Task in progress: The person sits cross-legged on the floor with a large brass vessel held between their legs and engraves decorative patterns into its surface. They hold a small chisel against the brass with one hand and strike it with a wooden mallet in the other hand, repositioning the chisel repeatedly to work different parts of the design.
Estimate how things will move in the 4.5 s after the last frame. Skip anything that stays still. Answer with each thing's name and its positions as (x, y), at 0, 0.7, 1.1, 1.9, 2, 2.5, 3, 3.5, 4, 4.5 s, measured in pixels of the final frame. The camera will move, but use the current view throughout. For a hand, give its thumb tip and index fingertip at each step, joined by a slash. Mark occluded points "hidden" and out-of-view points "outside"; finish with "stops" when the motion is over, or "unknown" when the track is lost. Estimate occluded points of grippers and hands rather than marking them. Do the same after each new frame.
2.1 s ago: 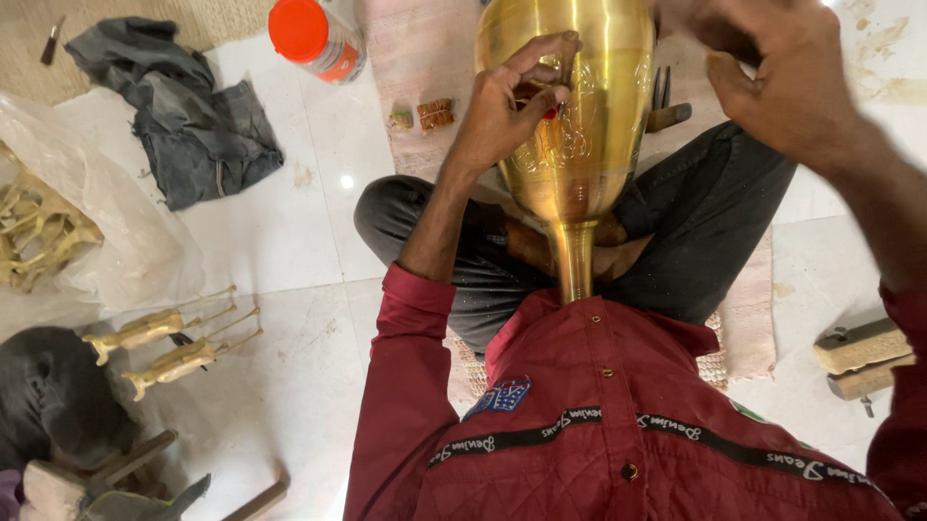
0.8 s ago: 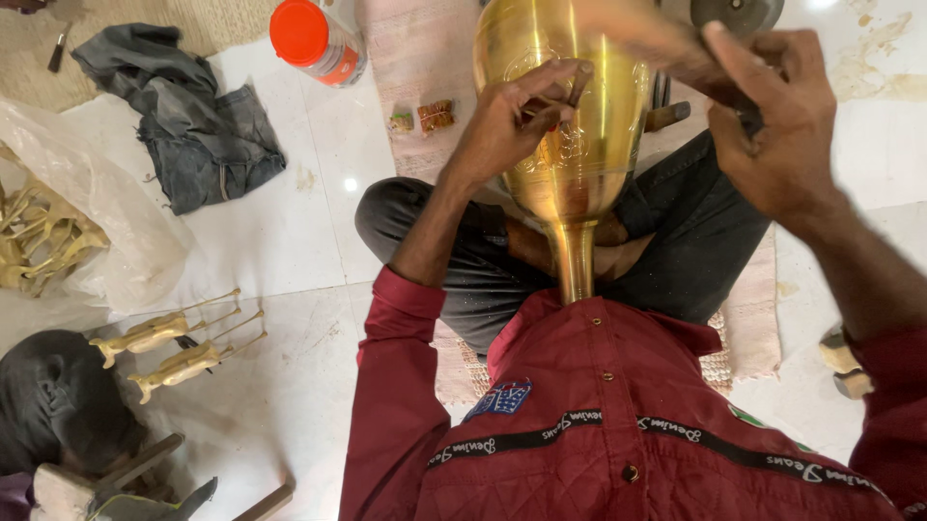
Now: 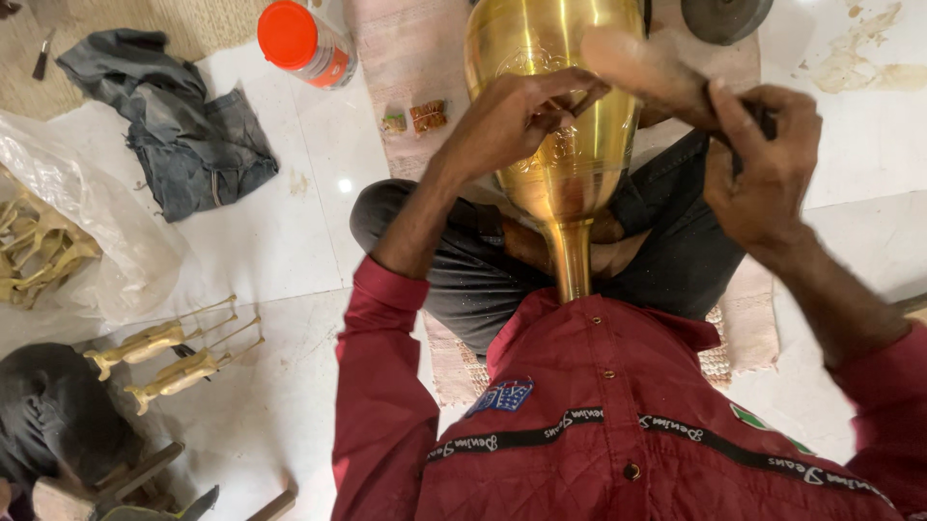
small metal chisel: (585, 103) (539, 90) (542, 88) (558, 103) (562, 110) (546, 99) (568, 110) (586, 130) (547, 104) (555, 107)
wooden mallet stick: (678, 90) (608, 22) (606, 33) (654, 71) (669, 73) (647, 101) (655, 79) (723, 128) (662, 100) (675, 49)
left hand: (564, 115)/(596, 79) (546, 114)/(531, 70) (546, 116)/(535, 71) (552, 129)/(555, 83) (555, 132)/(565, 100) (549, 121)/(549, 76) (557, 131)/(569, 86) (569, 140)/(603, 108) (544, 128)/(544, 88) (555, 129)/(560, 97)
right hand: (719, 141)/(726, 90) (708, 55)/(639, 14) (700, 56)/(644, 19) (728, 112)/(703, 62) (723, 126)/(700, 83) (714, 146)/(692, 94) (722, 127)/(712, 72) (727, 181)/(756, 133) (711, 148)/(700, 105) (719, 102)/(697, 54)

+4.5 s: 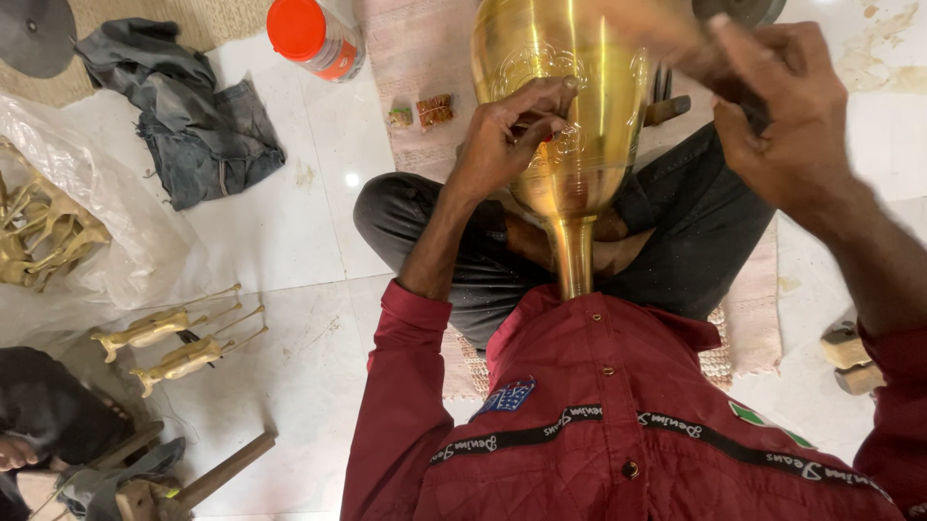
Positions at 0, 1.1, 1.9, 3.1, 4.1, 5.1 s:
small metal chisel: (562, 103) (464, 87) (460, 10) (460, 29) (615, 134) (597, 115)
wooden mallet stick: (684, 46) (693, 106) (674, 135) (689, 154) (675, 157) (730, 84)
left hand: (561, 125)/(567, 93) (468, 91)/(447, 61) outside (478, 36)/(482, 22) (583, 144)/(633, 126) (575, 129)/(613, 94)
right hand: (727, 100)/(706, 52) (666, 167)/(686, 125) (630, 144)/(621, 134) (650, 186)/(665, 175) (689, 214)/(709, 160) (734, 150)/(767, 82)

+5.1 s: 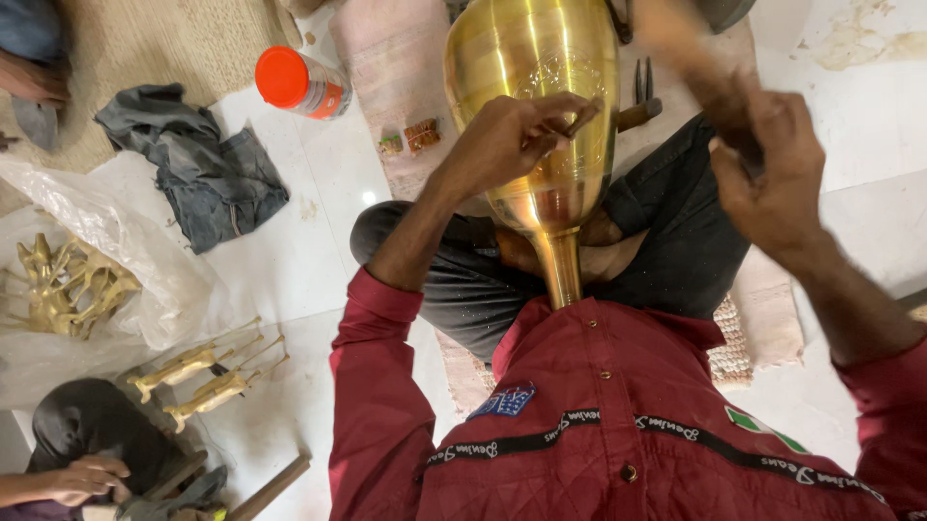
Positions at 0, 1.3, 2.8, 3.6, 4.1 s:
small metal chisel: (578, 123) (507, 144) (599, 148) (604, 149) (603, 125)
wooden mallet stick: (705, 80) (620, 54) (670, 165) (733, 166) (684, 136)
left hand: (559, 139)/(591, 101) (528, 151)/(502, 130) (572, 149)/(613, 143) (580, 151)/(615, 142) (574, 138)/(610, 116)
right hand: (719, 144)/(741, 74) (650, 71)/(617, 45) (679, 222)/(705, 174) (687, 208)/(731, 170) (709, 199)/(737, 147)

